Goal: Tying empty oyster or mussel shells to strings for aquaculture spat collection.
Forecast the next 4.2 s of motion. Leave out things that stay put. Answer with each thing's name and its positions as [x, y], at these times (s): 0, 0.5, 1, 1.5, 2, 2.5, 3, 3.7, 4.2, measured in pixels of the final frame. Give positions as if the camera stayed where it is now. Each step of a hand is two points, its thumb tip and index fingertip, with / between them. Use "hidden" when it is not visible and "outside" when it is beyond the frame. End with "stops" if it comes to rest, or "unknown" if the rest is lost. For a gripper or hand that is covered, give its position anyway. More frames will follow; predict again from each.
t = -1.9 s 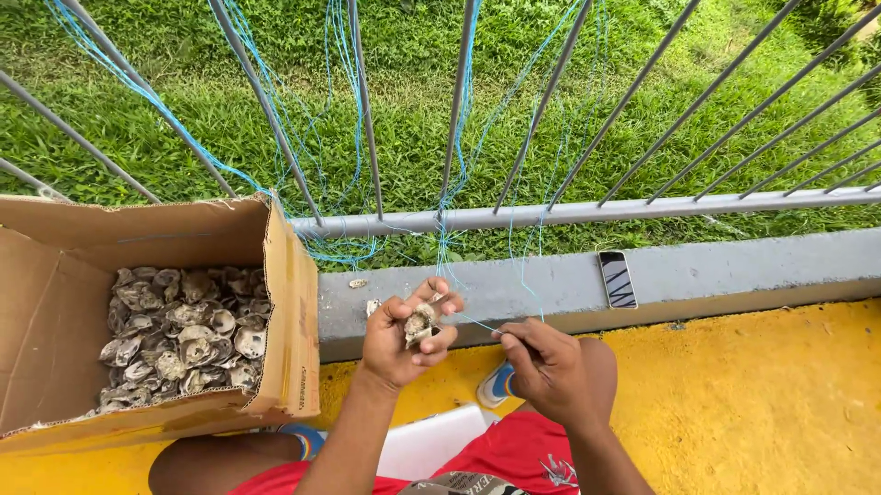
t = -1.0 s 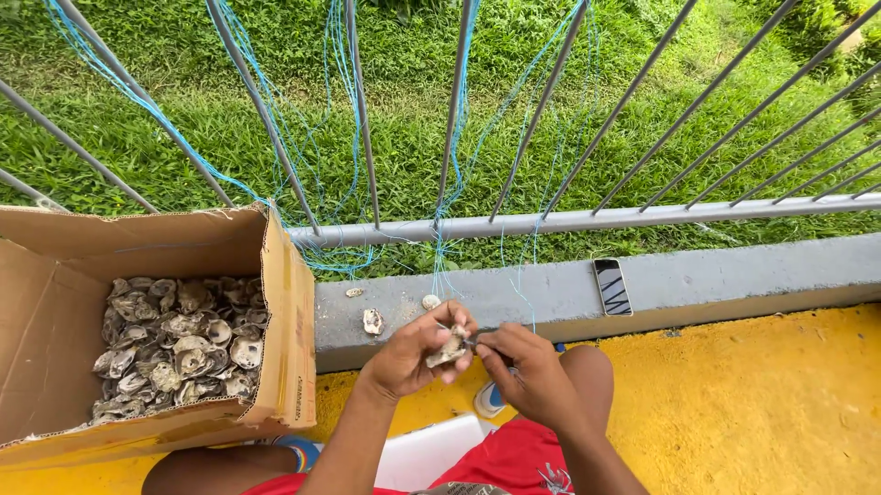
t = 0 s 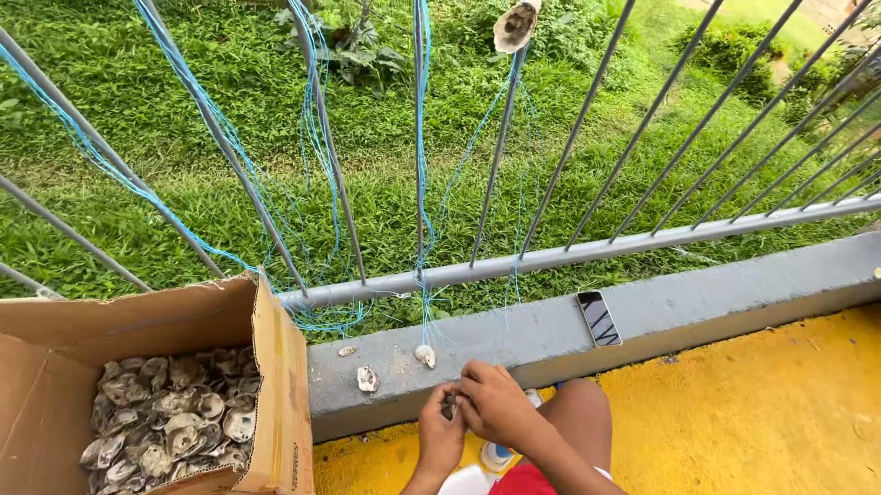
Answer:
grey-brown oyster shell: [450, 407] [458, 366] [514, 173] [498, 50] [498, 39] [497, 35] [497, 22] [512, 150] [498, 375]
white oyster shell with dark centre: [516, 26] [516, 26] [516, 26] [517, 13] [516, 17] [515, 9] [515, 7] [526, 28] [526, 28]
thin blue string: [520, 227] [524, 234] [535, 195] [534, 132] [530, 115] [526, 108] [520, 86] [528, 139] [522, 225]
left hand: [467, 399]/[467, 390] [460, 364]/[453, 363] [514, 175]/[507, 170] [511, 55]/[503, 47] [508, 48]/[495, 37] [496, 43]/[485, 40] [492, 31]/[493, 16] [511, 139]/[501, 140] [495, 375]/[490, 375]
right hand: [461, 402]/[458, 392] [485, 411]/[483, 413] [536, 24]/[569, 14] [532, 13]/outside [526, 27]/[523, 14] [530, 7]/outside outside [535, 185]/[535, 174] [515, 424]/[514, 421]

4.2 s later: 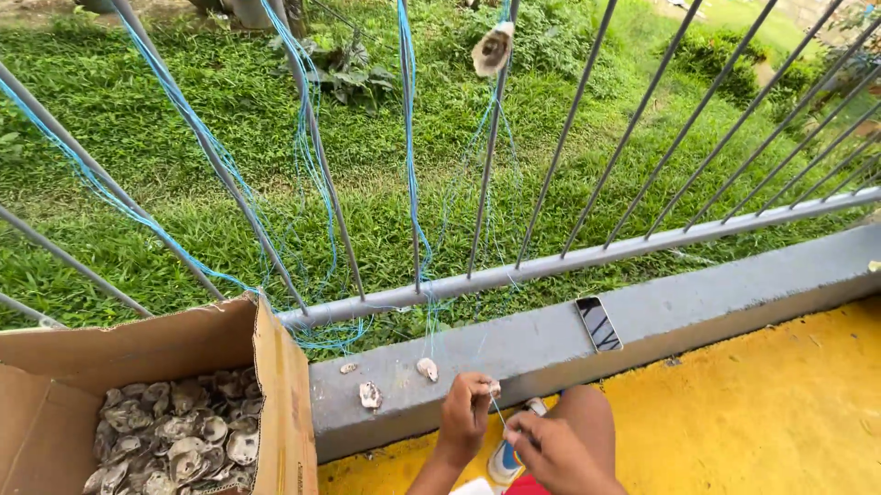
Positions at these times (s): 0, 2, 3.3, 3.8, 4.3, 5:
grey-brown oyster shell: [491, 389] [473, 165] [465, 168] [473, 163] [480, 136] [484, 135]
thin blue string: [507, 234] [638, 132] [493, 135] [529, 117] [537, 87] [546, 96]
left hand: [488, 388]/[483, 389] [463, 151]/[468, 150] [460, 153]/[466, 154] [472, 152]/[471, 155] [478, 135]/[477, 123] [482, 139]/[480, 124]
right hand: [510, 439]/[510, 436] outside [508, 191]/[504, 189] [492, 165]/[494, 154] [491, 131]/[495, 134] [497, 133]/[496, 139]

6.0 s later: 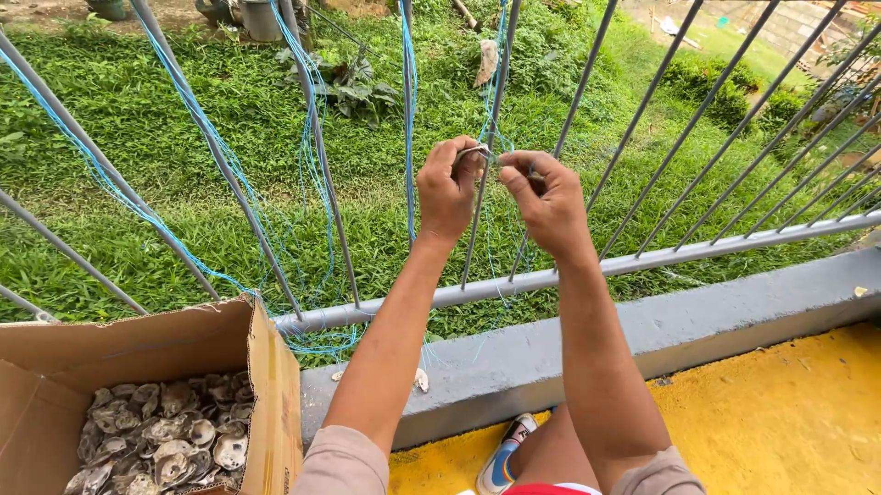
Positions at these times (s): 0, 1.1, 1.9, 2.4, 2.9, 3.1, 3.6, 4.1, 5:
thin blue string: [504, 144] [493, 163] [494, 234] [497, 250] [499, 258] [499, 258] [497, 252] [469, 293] [496, 298]
left hand: [478, 151]/[476, 146] [477, 146]/[484, 145] [467, 193]/[485, 188] [478, 280]/[485, 278] [475, 278]/[482, 280] [476, 275]/[483, 279] [486, 278]/[491, 277] [458, 263]/[462, 261] [486, 265]/[491, 265]
right hand: [505, 171]/[500, 164] [489, 175]/[480, 177] [492, 252]/[493, 257] [486, 289]/[488, 294] [486, 288]/[476, 289] [485, 286]/[480, 287] [494, 286]/[488, 286] [484, 317]/[479, 319] [481, 337]/[480, 339]

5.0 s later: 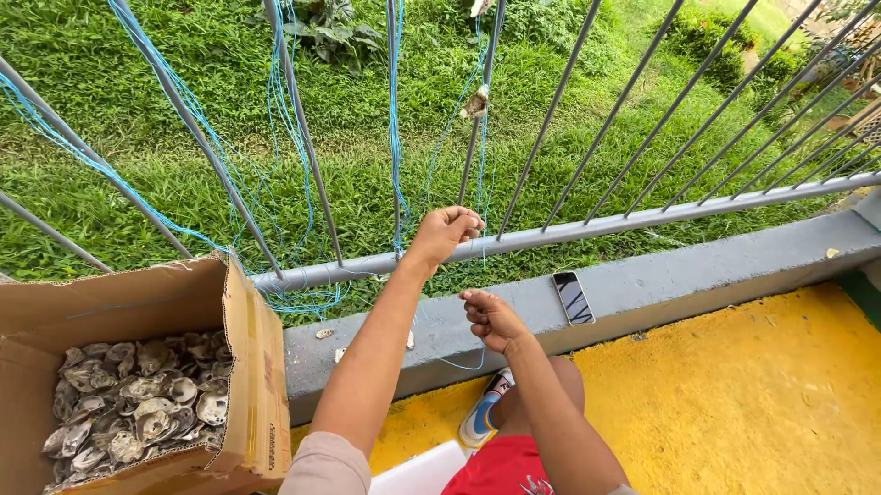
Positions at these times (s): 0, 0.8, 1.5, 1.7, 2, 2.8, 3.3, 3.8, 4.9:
small whitish oyster shell: [410, 340] [410, 340] [410, 340] [410, 340] [410, 340] [410, 340] [401, 331] [391, 347] [383, 358]
thin blue string: [483, 254] [484, 255] [482, 250] [482, 253] [510, 193] [476, 235] [505, 224] [501, 260] [494, 258]
left hand: [474, 220]/[478, 221] [459, 207]/[467, 210] [463, 212]/[469, 216] [459, 218]/[466, 221] [379, 305]/[389, 294] [388, 356]/[384, 342] [409, 342]/[403, 327] [417, 357]/[422, 339] [412, 349]/[427, 338]
right hand: [467, 294]/[466, 296] [476, 302]/[486, 307] [458, 310]/[462, 314] [467, 317]/[463, 313] [508, 371]/[503, 364] [503, 405]/[493, 389] [587, 419]/[564, 424] [511, 335]/[503, 338] [478, 340]/[479, 336]

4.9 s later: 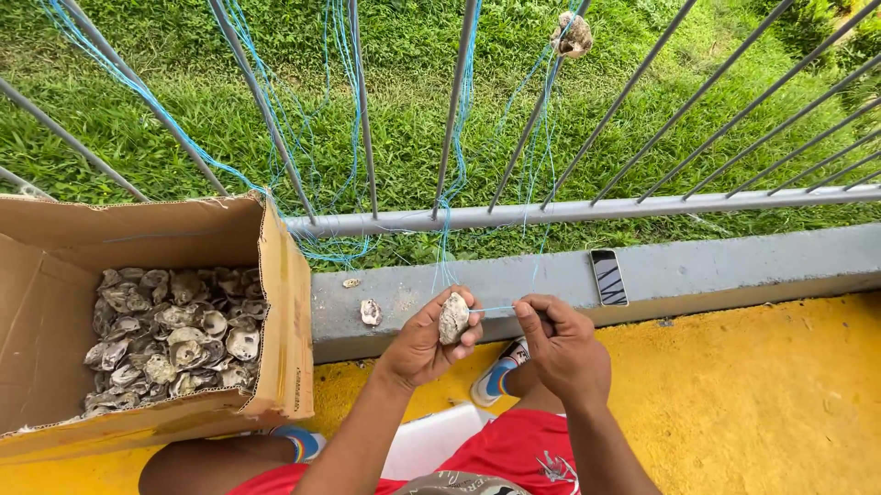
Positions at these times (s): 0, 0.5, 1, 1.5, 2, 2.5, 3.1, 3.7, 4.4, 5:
small whitish oyster shell: [453, 318] [471, 320] [477, 321] [478, 282] [488, 187] [496, 169] [494, 167] [503, 185] [510, 181] [497, 188]
thin blue string: [546, 227] [535, 240] [533, 225] [497, 338] [531, 300] [529, 287] [524, 282] [568, 98] [558, 135] [511, 231]
left hand: [451, 309]/[467, 300] [472, 314]/[487, 307] [479, 320]/[485, 307] [474, 286]/[474, 274] [484, 189]/[485, 175] [491, 171]/[489, 156] [492, 170]/[488, 153] [505, 184]/[508, 181] [508, 185]/[513, 166] [502, 187]/[506, 183]
right hand: [519, 308]/[519, 305] [514, 306]/[511, 306] [488, 333]/[484, 308] [529, 397]/[519, 399] [616, 398]/[582, 394] [543, 396]/[533, 395] [524, 408]/[520, 413] [558, 148]/[557, 142] [526, 151]/[523, 136] [483, 304]/[474, 295]

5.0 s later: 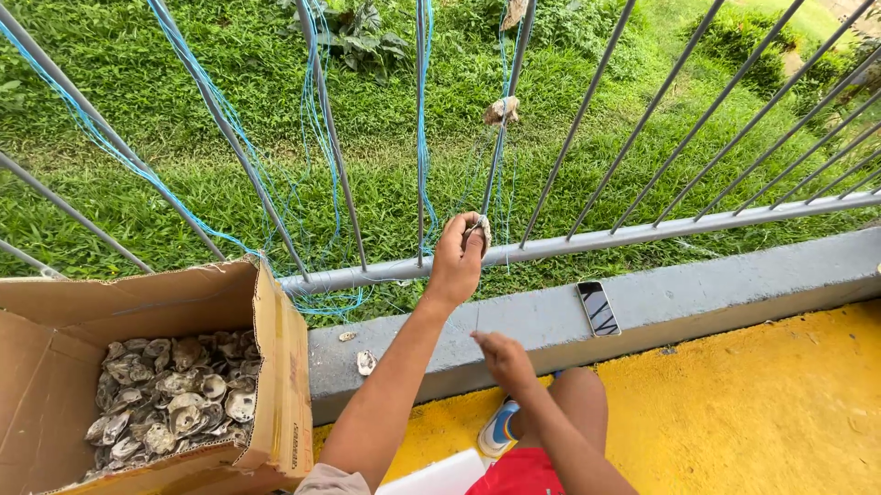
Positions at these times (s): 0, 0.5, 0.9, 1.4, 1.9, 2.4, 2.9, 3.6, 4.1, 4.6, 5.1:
small whitish oyster shell: [478, 231] [479, 233] [476, 229] [490, 232] [487, 225] [488, 208] stops
pale oyster shell: hidden hidden hidden hidden hidden hidden hidden hidden hidden [194, 367] [337, 333]
thin blue string: [489, 268] [541, 258] [507, 246] [500, 261] [495, 262] [482, 257] [482, 257] [486, 264] [456, 240] [456, 241] [446, 264]
left hand: [481, 230]/[484, 226] [479, 229]/[484, 225] [473, 229]/[475, 223] [488, 231]/[490, 225] [478, 251]/[467, 226] [171, 323]/[169, 307] [391, 361]/[388, 357] [197, 374]/[197, 374] [211, 372]/[218, 360] [182, 360]/[178, 351] [331, 328]/[340, 315]
right hand: [479, 343]/[470, 335] [642, 306]/[636, 318] [517, 287]/[516, 275] [485, 289]/[484, 308] [494, 276]/[491, 295] [569, 307]/[560, 294] [509, 352]/[486, 341] [514, 392]/[511, 368] [521, 402]/[515, 383] [564, 387]/[557, 373] [477, 350]/[469, 342]

